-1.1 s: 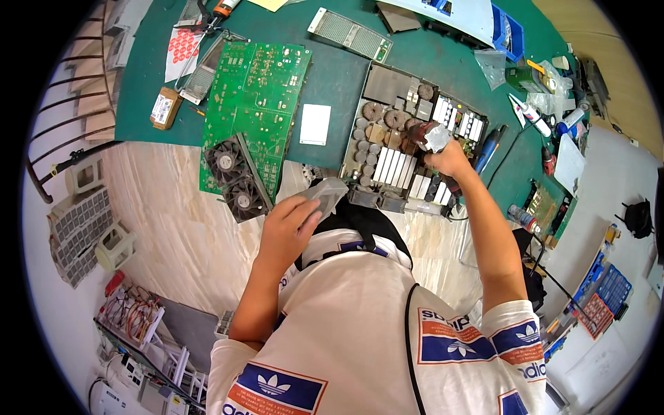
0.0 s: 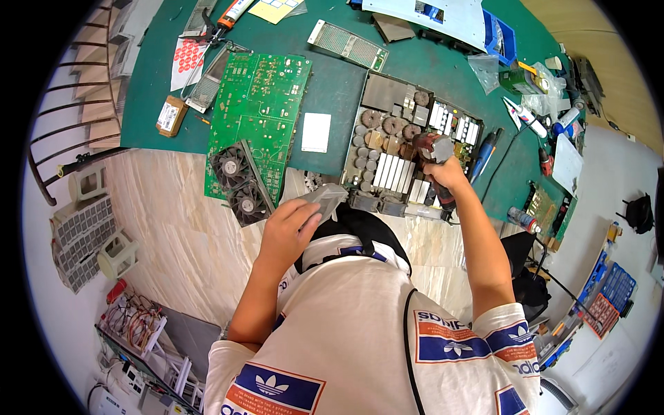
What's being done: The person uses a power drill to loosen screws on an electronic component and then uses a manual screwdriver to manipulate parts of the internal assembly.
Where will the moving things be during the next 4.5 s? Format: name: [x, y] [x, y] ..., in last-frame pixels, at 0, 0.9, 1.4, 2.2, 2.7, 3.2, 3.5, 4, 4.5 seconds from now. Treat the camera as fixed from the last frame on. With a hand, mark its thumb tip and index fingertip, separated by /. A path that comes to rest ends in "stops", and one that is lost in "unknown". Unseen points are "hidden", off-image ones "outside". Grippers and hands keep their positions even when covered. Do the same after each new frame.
red and black cordless drill: [436, 154] [433, 153] [433, 150] [440, 157] [448, 227] [438, 226] [455, 198] [418, 150] [412, 148]
small clear plastic bag: [325, 199] [324, 200] [324, 201] [326, 201] [353, 190] [358, 194] [343, 192] [322, 197] [321, 197]
left hand: [317, 217]/[316, 206] [315, 218]/[314, 207] [315, 219]/[314, 207] [317, 218]/[316, 206] [349, 209]/[344, 191] [349, 212]/[350, 201] [331, 210]/[332, 200] [312, 218]/[312, 206] [310, 218]/[311, 206]
right hand: [425, 169]/[428, 161] [423, 168]/[427, 160] [424, 164]/[426, 158] [432, 175]/[435, 160] [431, 257]/[429, 234] [426, 256]/[420, 236] [437, 224]/[435, 199] [408, 165]/[412, 159] [402, 164]/[406, 152]

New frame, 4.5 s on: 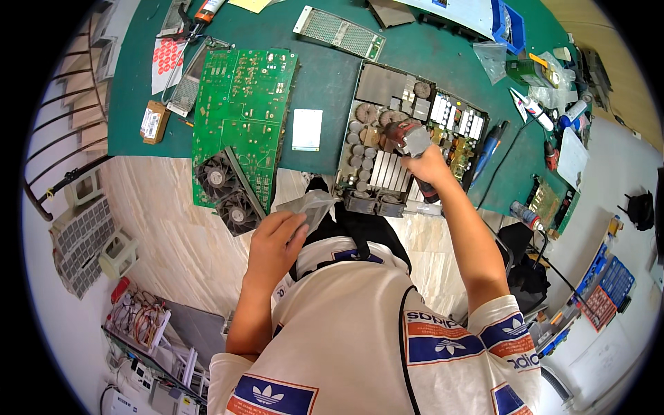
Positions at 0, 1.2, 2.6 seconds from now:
red and black cordless drill: [411, 143] [402, 132] [405, 134]
right hand: [401, 161]/[405, 148] [391, 146]/[394, 136] [396, 151]/[395, 139]

